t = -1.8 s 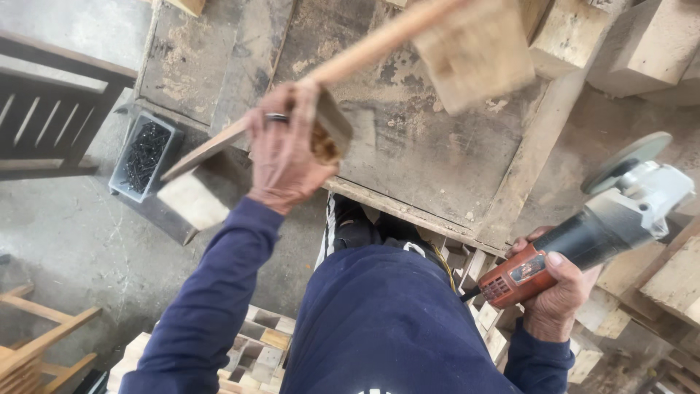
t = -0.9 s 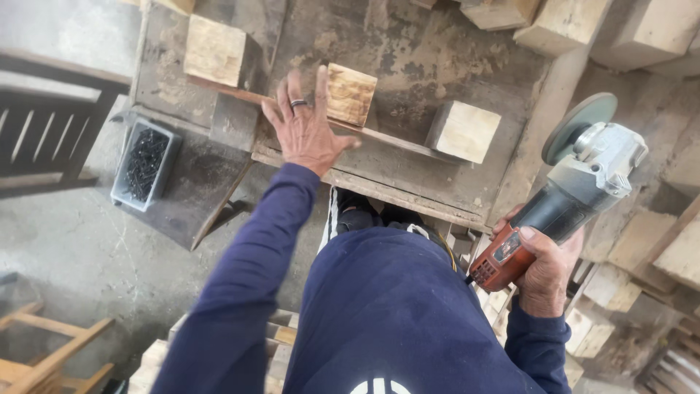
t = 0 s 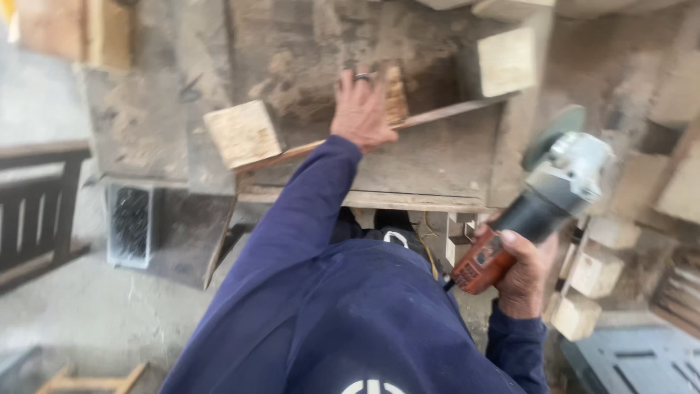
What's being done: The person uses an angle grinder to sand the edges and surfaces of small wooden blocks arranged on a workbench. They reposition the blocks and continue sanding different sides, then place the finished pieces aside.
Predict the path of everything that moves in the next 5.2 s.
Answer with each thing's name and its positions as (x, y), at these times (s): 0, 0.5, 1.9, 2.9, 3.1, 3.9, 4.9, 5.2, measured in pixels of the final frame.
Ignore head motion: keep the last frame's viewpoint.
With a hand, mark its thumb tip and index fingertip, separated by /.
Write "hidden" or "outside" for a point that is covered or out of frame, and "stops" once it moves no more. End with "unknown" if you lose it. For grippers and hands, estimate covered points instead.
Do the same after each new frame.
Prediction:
orange and grey angle grinder: (533, 213) (514, 206) (487, 226) (410, 255) (410, 242) (360, 244) (296, 249) (315, 241)
wooden slat with three blocks: (383, 98) (386, 125) (382, 129) stops
left hand: (394, 138)/(384, 60) (393, 153)/(388, 80) unknown
right hand: (509, 234)/(515, 209) (495, 229)/(497, 205) (475, 260)/(485, 211) (391, 286)/(413, 234) (397, 277)/(413, 223) (358, 285)/(371, 229) (316, 294)/(306, 228) (330, 290)/(330, 222)

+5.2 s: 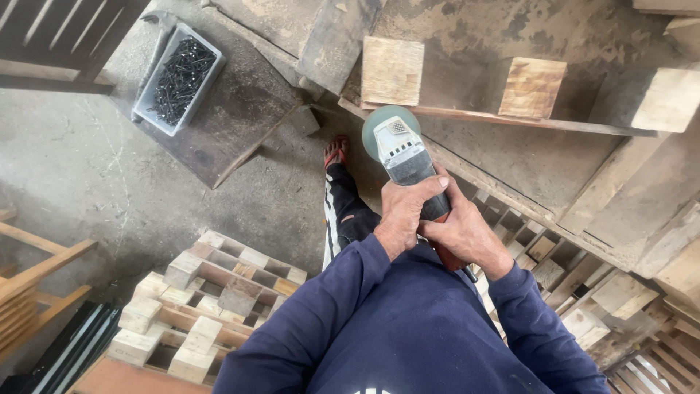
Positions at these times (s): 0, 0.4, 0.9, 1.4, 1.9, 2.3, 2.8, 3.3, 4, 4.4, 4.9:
orange and grey angle grinder: (413, 172) (443, 173) (470, 172) (507, 179) (546, 185) (560, 189) (609, 188) (637, 196) outside outside outside
left hand: (440, 182)/(436, 171) (469, 183)/(464, 172) (498, 186)/(490, 175) (535, 193)/(523, 183) (576, 199)/(562, 190) (588, 202)/(577, 192) (635, 203)/(621, 195) (669, 210)/(652, 201) outside outside (646, 276)/(680, 238)
right hand: (415, 227)/(435, 160) (446, 227)/(462, 162) (472, 227)/(490, 168) (509, 232)/(526, 174) (546, 236)/(566, 180) (557, 237)/(580, 182) (614, 239)/(624, 184) (639, 244)/(649, 192) (687, 240)/outside outside outside/(692, 229)

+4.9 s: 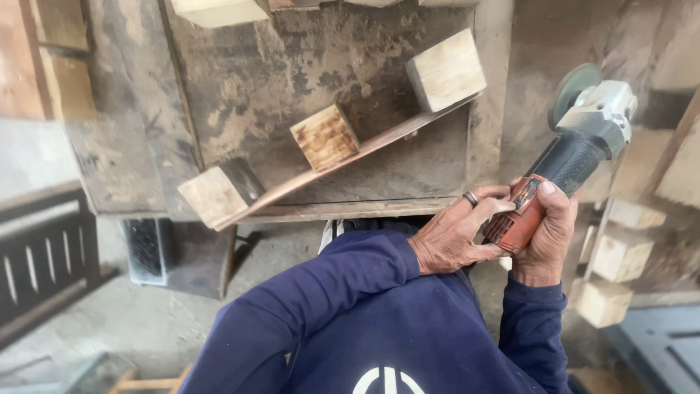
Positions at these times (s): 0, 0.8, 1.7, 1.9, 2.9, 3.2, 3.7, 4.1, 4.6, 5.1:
orange and grey angle grinder: (563, 164) (471, 264) outside outside outside outside outside (383, 372) (367, 336) (363, 326)
wooden slat with three blocks: (327, 141) (348, 171) (404, 179) (412, 174) (417, 176) (417, 176) (417, 176) (417, 176) (418, 177) (423, 179)
left hand: (501, 258)/(512, 207) (363, 193)/(354, 121) (378, 176)/(435, 175) (398, 157)/(452, 174) (362, 387)/(424, 349) (347, 385)/(404, 379) (339, 387)/outside (431, 306)/(450, 302) (457, 261)/(425, 252) (460, 264)/(431, 252)
right hand: (548, 187)/(545, 176) (437, 280)/(472, 253) outside outside outside/(438, 386) outside/(420, 381) outside/(410, 382) (377, 372)/(386, 355) (362, 341)/(374, 317) (357, 332)/(371, 309)

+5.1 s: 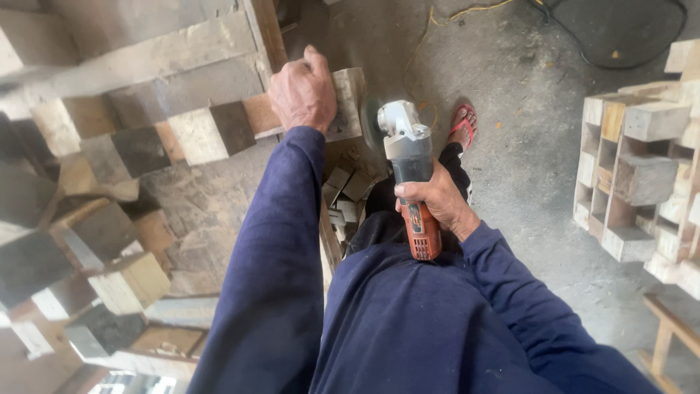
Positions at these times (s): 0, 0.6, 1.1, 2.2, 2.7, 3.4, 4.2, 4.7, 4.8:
orange and grey angle grinder: (411, 170) (420, 166) (427, 159) (416, 152) (423, 125) (422, 107) (425, 118) (417, 114) (421, 108)
left hand: (309, 47)/(318, 85) (285, 57)/(289, 79) (326, 147)/(297, 60) (295, 62)/(302, 73) (290, 62)/(301, 68) (291, 59)/(305, 68) (292, 59)/(305, 69) (293, 61)/(307, 71) (299, 61)/(312, 63)
right hand: (397, 187)/(401, 155) (411, 191)/(412, 153) (418, 182)/(425, 153) (410, 168)/(407, 149) (415, 142)/(413, 125) (411, 122)/(411, 109) (414, 134)/(411, 118) (408, 125)/(407, 112) (416, 126)/(417, 112)

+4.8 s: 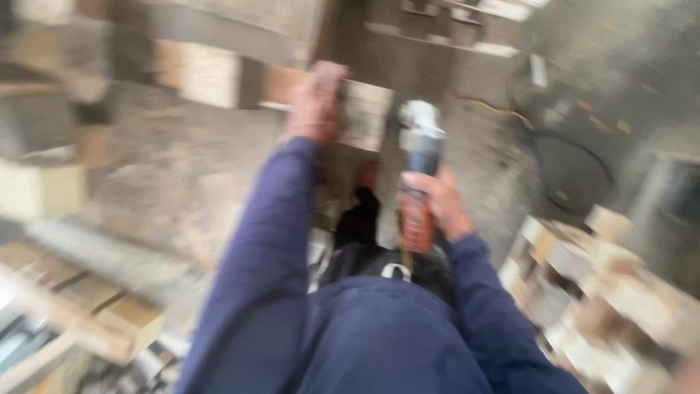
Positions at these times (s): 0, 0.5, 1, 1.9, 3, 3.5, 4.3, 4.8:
orange and grey angle grinder: (421, 164) (416, 180) (411, 190) (408, 202) (411, 189) (417, 166) (414, 172) (405, 205)
right hand: (412, 177)/(415, 165) (406, 188)/(409, 171) (395, 195)/(396, 183) (393, 208)/(395, 189) (399, 198)/(398, 184) (402, 173)/(405, 159) (403, 175)/(404, 164) (395, 214)/(396, 198)

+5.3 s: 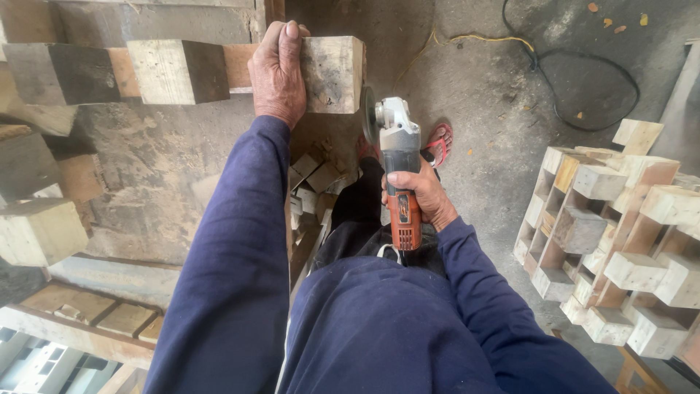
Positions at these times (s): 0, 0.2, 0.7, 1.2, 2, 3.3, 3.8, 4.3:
orange and grey angle grinder: (400, 166) (402, 163) (400, 164) (407, 148) (399, 137) (408, 144) (403, 131) (402, 138)
right hand: (393, 175)/(390, 161) (394, 173)/(392, 159) (392, 174)/(391, 159) (392, 156)/(390, 144) (380, 141)/(387, 121) (390, 149)/(392, 137) (387, 143)/(391, 117) (387, 152)/(393, 126)

